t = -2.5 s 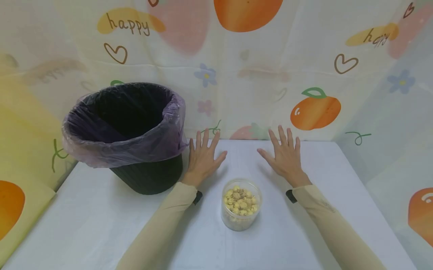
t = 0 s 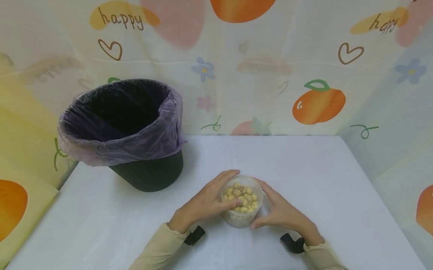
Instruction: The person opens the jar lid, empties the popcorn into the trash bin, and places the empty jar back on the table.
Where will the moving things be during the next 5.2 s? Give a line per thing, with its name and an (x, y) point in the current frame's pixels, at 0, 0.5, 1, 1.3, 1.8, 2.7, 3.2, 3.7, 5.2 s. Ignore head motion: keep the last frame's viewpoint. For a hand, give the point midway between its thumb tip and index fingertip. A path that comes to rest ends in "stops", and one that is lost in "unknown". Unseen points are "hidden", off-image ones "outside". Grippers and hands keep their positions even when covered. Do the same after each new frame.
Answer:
left hand: (237, 185) (237, 193) stops
right hand: (245, 200) (239, 201) (236, 201) stops

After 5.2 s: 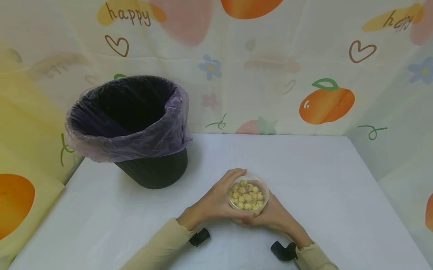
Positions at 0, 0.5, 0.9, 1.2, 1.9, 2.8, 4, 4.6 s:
clear round jar lid: (248, 193) (249, 191) (250, 189) (245, 189) (233, 182) (217, 175) (217, 184) (217, 184)
left hand: (245, 192) (246, 190) (246, 188) (242, 187) (230, 180) (214, 171) (204, 171) (204, 171)

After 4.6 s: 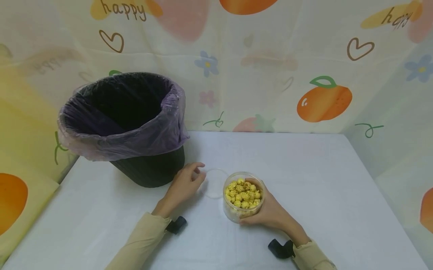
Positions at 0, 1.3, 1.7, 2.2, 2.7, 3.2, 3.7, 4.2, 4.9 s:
left hand: (201, 169) (191, 155) (183, 150) (154, 137) (117, 117) (94, 110) (82, 109) stops

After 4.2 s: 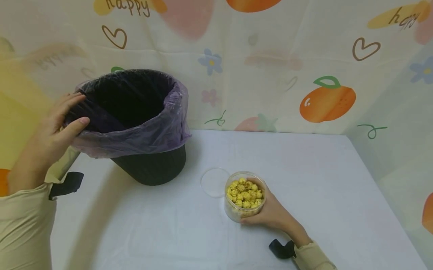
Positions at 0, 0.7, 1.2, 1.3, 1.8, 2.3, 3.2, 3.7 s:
clear plastic jar: (245, 198) (245, 191) (244, 169) (243, 164) (239, 135) (224, 109) (182, 68) (163, 62)
yellow popcorn: (245, 194) (244, 187) (243, 167) (242, 162) (239, 134) (226, 109) (187, 69) (170, 67)
right hand: (240, 198) (240, 190) (241, 170) (241, 164) (238, 138) (224, 114) (186, 72) (170, 66)

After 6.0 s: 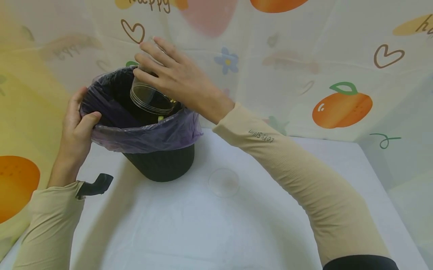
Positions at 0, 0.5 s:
right hand: (147, 70) (156, 63)

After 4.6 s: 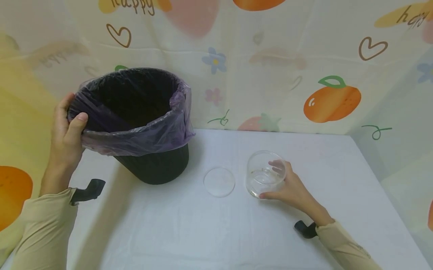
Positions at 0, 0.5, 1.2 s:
left hand: (77, 104) (76, 105) (89, 100)
right hand: (262, 179) (264, 178) (274, 163)

